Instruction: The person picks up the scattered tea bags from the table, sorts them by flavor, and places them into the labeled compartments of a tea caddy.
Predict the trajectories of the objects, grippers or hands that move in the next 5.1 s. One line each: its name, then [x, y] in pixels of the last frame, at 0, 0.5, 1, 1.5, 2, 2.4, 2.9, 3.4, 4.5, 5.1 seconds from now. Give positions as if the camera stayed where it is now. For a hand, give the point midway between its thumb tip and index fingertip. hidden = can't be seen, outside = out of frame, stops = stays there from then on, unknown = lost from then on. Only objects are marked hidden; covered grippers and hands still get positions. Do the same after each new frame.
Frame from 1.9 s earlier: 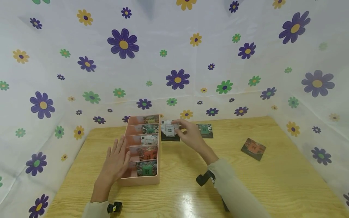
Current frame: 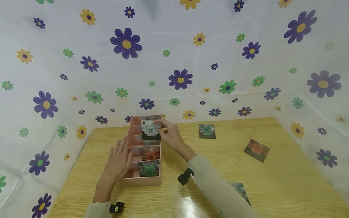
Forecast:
white-label tea bag: [151, 130] [151, 135] [151, 140] stops
right hand: [156, 126] [156, 131] [157, 133] [161, 132] [173, 127] [181, 125] [192, 123] [200, 122] [203, 128] [206, 129]

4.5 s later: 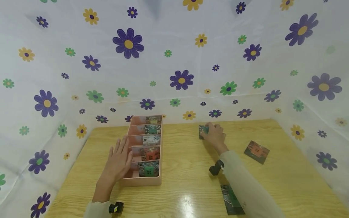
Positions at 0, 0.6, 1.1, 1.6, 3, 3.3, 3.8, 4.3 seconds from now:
teal-label tea bag: [205, 131] [209, 132] [211, 132] [214, 129] [208, 126] [205, 126] [200, 127] [196, 128]
right hand: [204, 129] [207, 130] [212, 128] [215, 126] [211, 123] [209, 123] [204, 124] [200, 124]

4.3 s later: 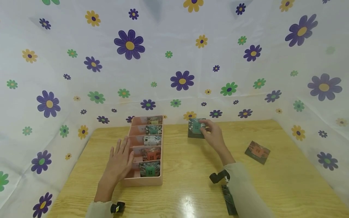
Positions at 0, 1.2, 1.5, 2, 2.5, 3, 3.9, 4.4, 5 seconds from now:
teal-label tea bag: [197, 128] [185, 126] [181, 125] [174, 125] [166, 122] [160, 120] [153, 122] [153, 125] [152, 130]
right hand: [200, 125] [189, 121] [186, 121] [179, 120] [172, 117] [166, 115] [159, 118] [160, 123] [160, 124]

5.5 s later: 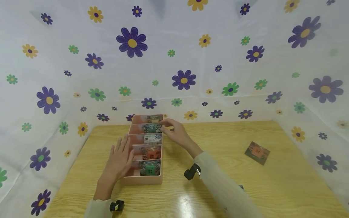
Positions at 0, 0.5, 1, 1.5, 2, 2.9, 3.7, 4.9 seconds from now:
right hand: [161, 125] [171, 129] [185, 131] [210, 133] [233, 128] [259, 133] [255, 143] [260, 145]

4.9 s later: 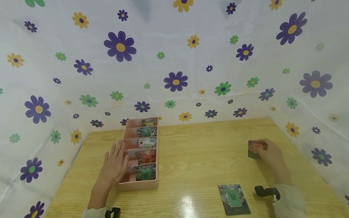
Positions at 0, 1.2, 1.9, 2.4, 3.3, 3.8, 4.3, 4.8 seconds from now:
red-label tea bag: [256, 149] [246, 140] [234, 138] [226, 138] [212, 137] [204, 137] [193, 137] [184, 138]
right hand: [256, 143] [247, 134] [237, 134] [230, 134] [216, 132] [209, 131] [198, 132] [190, 133]

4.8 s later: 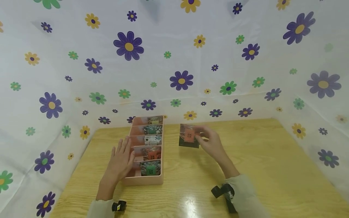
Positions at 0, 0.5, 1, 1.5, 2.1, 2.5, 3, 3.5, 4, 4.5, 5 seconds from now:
red-label tea bag: [189, 136] [179, 135] [171, 135] [163, 136] [153, 139] [150, 141] [150, 147] [150, 150] [150, 154] stops
right hand: [194, 132] [185, 131] [176, 131] [169, 131] [159, 133] [157, 137] [156, 142] [157, 144] [161, 143] [169, 146] [182, 151]

